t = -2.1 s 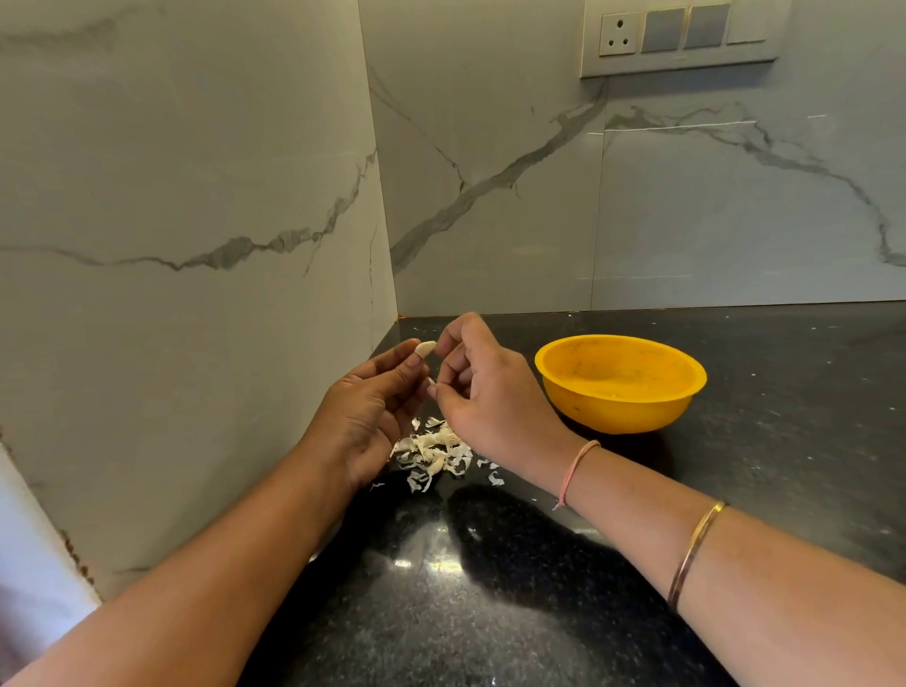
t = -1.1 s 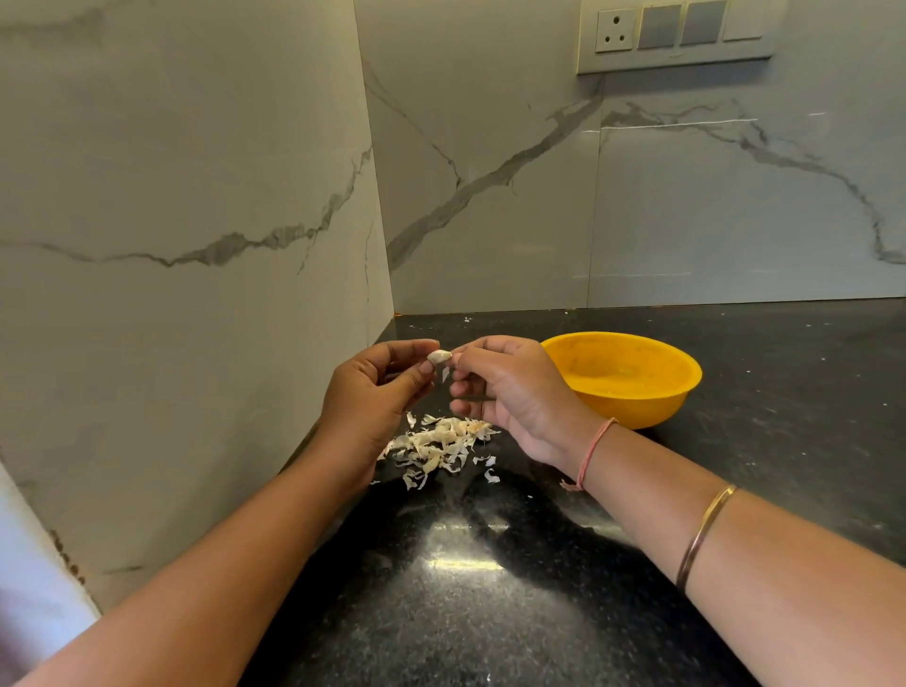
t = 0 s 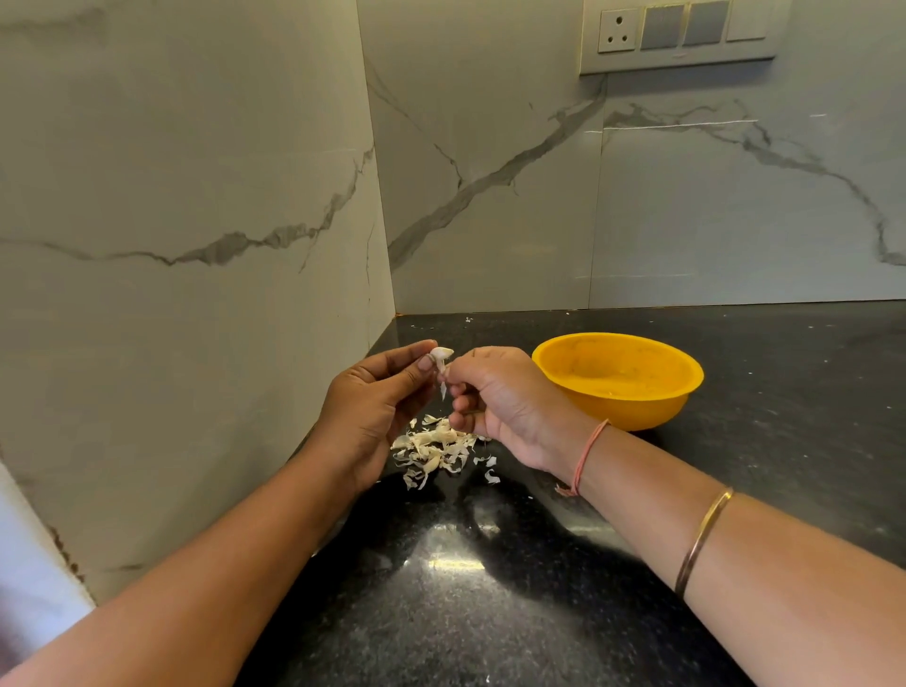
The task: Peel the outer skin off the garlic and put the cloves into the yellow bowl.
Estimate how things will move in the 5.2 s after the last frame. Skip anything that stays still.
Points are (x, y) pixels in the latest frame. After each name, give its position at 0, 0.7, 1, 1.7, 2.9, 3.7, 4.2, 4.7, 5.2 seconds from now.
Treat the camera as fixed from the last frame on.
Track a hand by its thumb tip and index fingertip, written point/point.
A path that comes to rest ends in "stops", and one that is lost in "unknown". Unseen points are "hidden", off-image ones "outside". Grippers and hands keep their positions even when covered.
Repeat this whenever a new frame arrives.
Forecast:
left hand: (435, 364)/(438, 347) (421, 352)/(426, 343) (426, 357)/(432, 351) (424, 336)/(444, 378) (414, 335)/(423, 387) (414, 335)/(425, 386) (412, 334)/(421, 379) (414, 332)/(417, 376) (419, 336)/(404, 375)
right hand: (439, 380)/(447, 380) (456, 363)/(456, 375) (443, 339)/(440, 340) (432, 359)/(434, 366) (437, 365)/(433, 371) (435, 363)/(426, 369) (444, 359)/(431, 366) (431, 347)/(428, 361) (439, 368)/(438, 389)

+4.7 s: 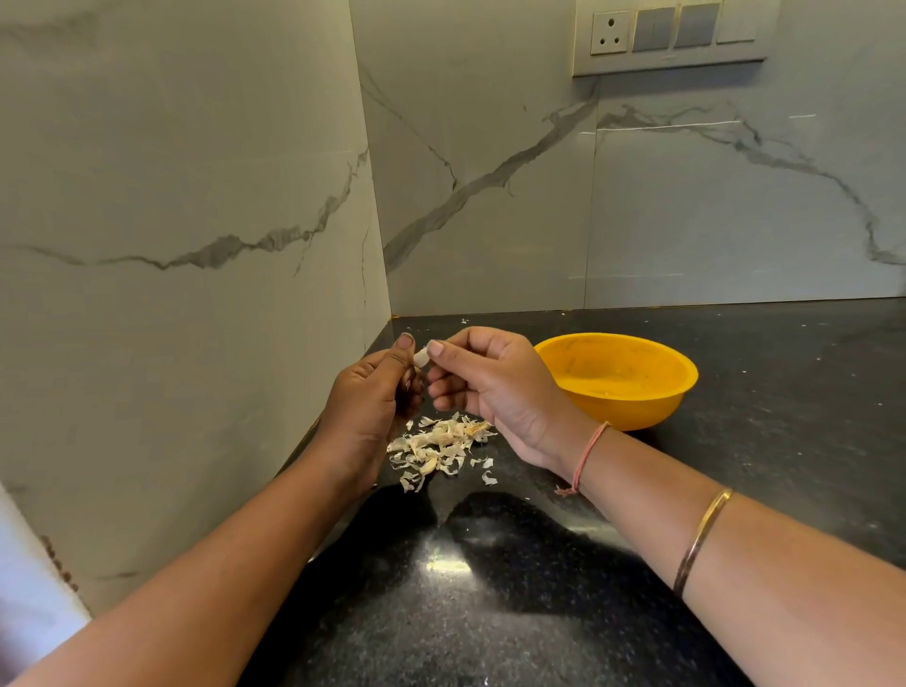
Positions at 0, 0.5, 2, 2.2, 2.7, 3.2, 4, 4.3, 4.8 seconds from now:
garlic clove: (422, 357) (418, 358) (418, 363) (418, 366) (427, 371) (424, 365) (442, 357) (441, 360) (435, 361)
left hand: (410, 334)/(413, 378) (414, 338)/(400, 377) (414, 349)/(423, 354) (417, 350)/(424, 354) (426, 354)/(434, 364) (415, 352)/(421, 345) (430, 362)/(433, 353) (435, 366)/(438, 358) (431, 359)/(433, 358)
right hand: (427, 349)/(424, 363) (435, 370)/(434, 391) (429, 362)/(426, 365) (432, 363)/(428, 367) (441, 358)/(436, 365) (449, 377)/(444, 376) (439, 361)/(438, 355) (442, 358)/(435, 353) (437, 363)/(429, 342)

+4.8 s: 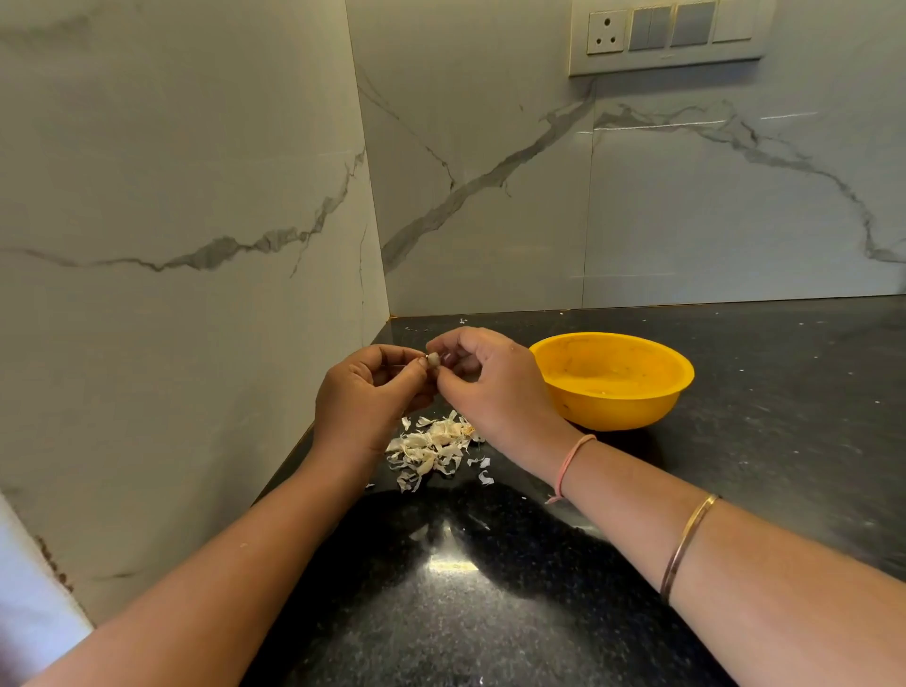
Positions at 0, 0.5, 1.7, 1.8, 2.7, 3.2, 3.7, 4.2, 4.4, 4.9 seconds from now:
left hand: (428, 359)/(429, 358) (420, 360)/(422, 361) (431, 368)/(446, 365) (430, 370)/(450, 371) (424, 375)/(442, 393) (422, 368)/(437, 385) (409, 352)/(422, 359) (427, 367)/(430, 368) stops
right hand: (434, 364)/(425, 342) (427, 374)/(422, 334) (433, 355)/(440, 355) (432, 356)/(439, 358) (430, 368)/(433, 374) (427, 373)/(417, 358) stops

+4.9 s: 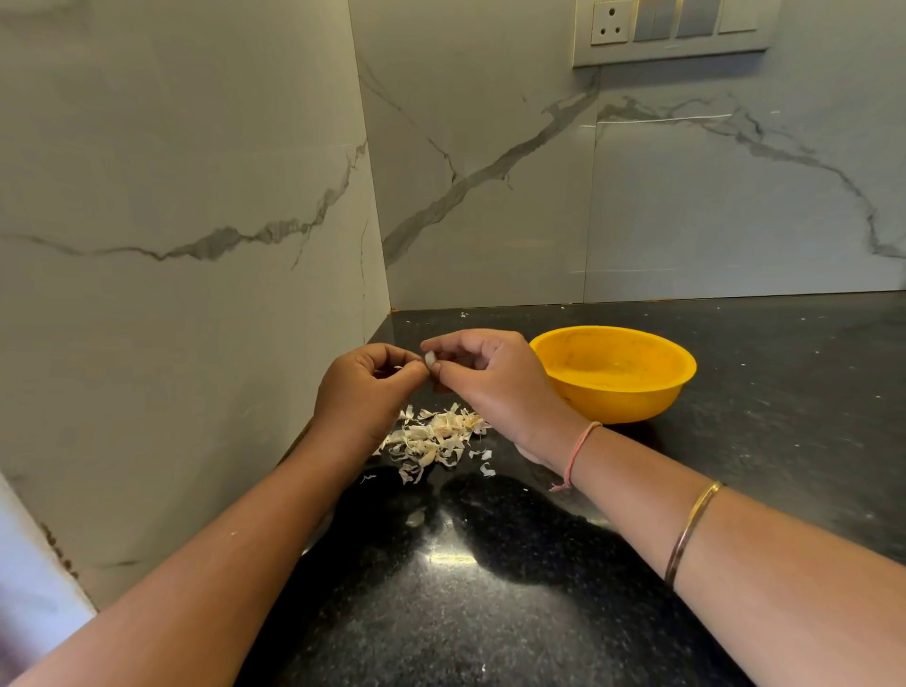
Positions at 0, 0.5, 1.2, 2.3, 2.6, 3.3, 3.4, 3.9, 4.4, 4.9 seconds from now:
left hand: (425, 357)/(429, 365) (408, 350)/(415, 350) (433, 357)/(437, 360) (426, 364)/(404, 356) (423, 368)/(390, 363) (416, 357)/(403, 344) (419, 352)/(405, 343) (427, 362)/(403, 344) (425, 367)/(393, 352) (421, 363)/(406, 347)

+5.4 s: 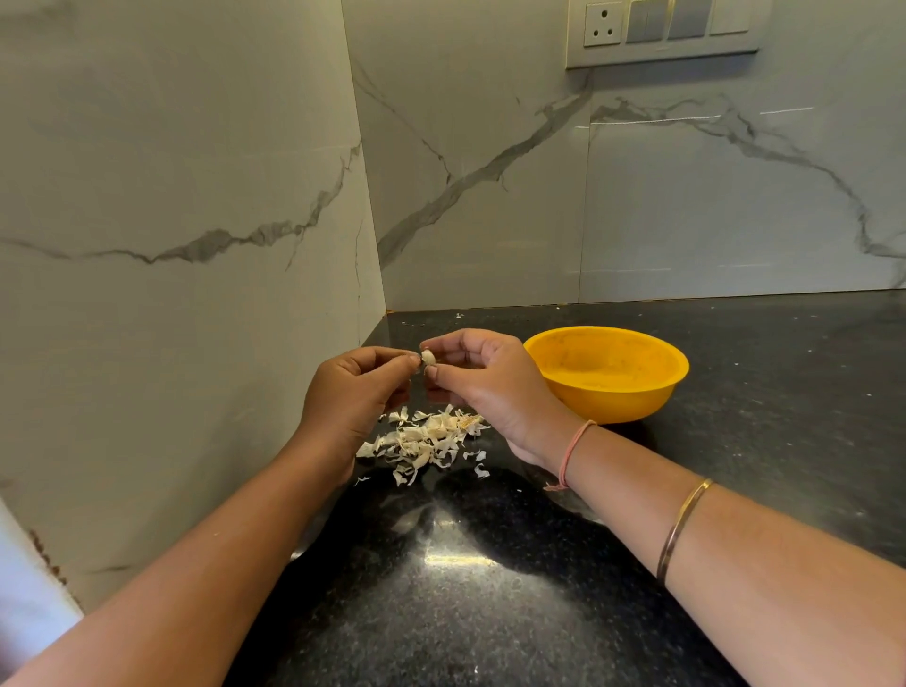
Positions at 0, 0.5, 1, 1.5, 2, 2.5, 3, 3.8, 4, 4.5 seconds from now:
left hand: (417, 356)/(420, 358) (416, 368)/(420, 370) (423, 367)/(421, 367) (416, 366)/(419, 367) (399, 363)/(408, 352) (429, 358)/(433, 357) (433, 369)/(436, 362) (404, 350)/(409, 352) stops
right hand: (427, 373)/(419, 351) (428, 378)/(412, 358) (430, 374)/(419, 359) (430, 376)/(413, 355) (430, 366)/(421, 349) (437, 355)/(432, 356) (432, 358)/(427, 360) (442, 352)/(437, 357) stops

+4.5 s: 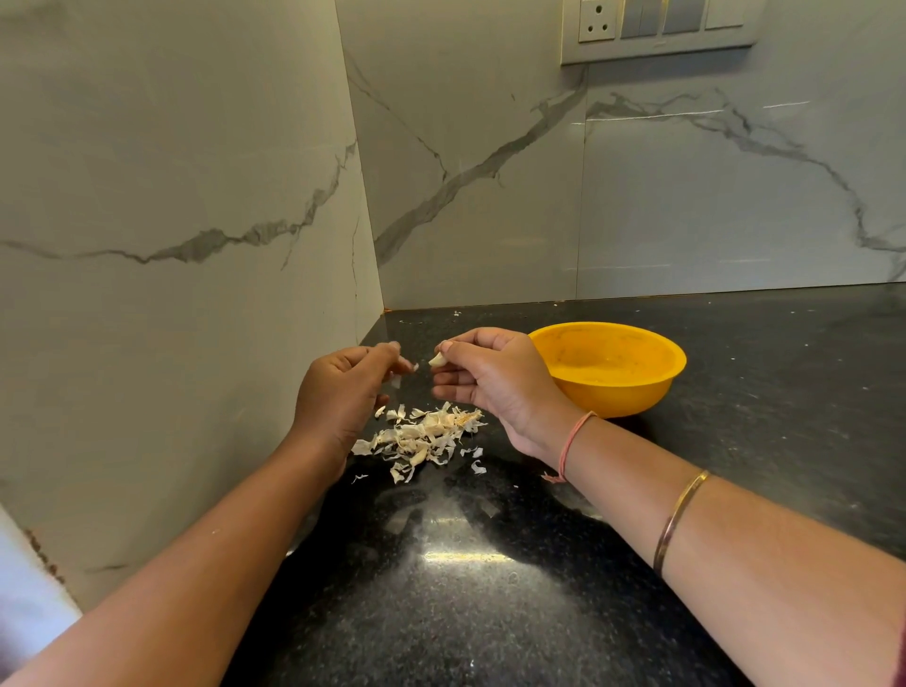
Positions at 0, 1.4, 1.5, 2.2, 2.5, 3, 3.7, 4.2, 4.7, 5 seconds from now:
garlic clove: (437, 360) (435, 362) (434, 362) (518, 295) hidden hidden hidden hidden hidden hidden
garlic clove: hidden hidden hidden hidden hidden (444, 409) (427, 375) (428, 368) (424, 360) (426, 352)
left hand: (395, 345)/(414, 368) (403, 355)/(407, 344) (399, 349)/(406, 344) (404, 365)/(405, 350) (407, 374)/(421, 372) (444, 430)/(444, 416) (431, 384)/(419, 344) (387, 358)/(406, 324) (414, 364)/(417, 356) (420, 365)/(420, 357)
right hand: (440, 349)/(435, 354) (433, 366)/(421, 349) (431, 366)/(420, 350) (522, 289)/(512, 281) (543, 329)/(548, 320) (445, 407)/(425, 400) (429, 371)/(419, 368) (432, 366)/(432, 362) (435, 370)/(426, 359) (416, 362)/(424, 358)

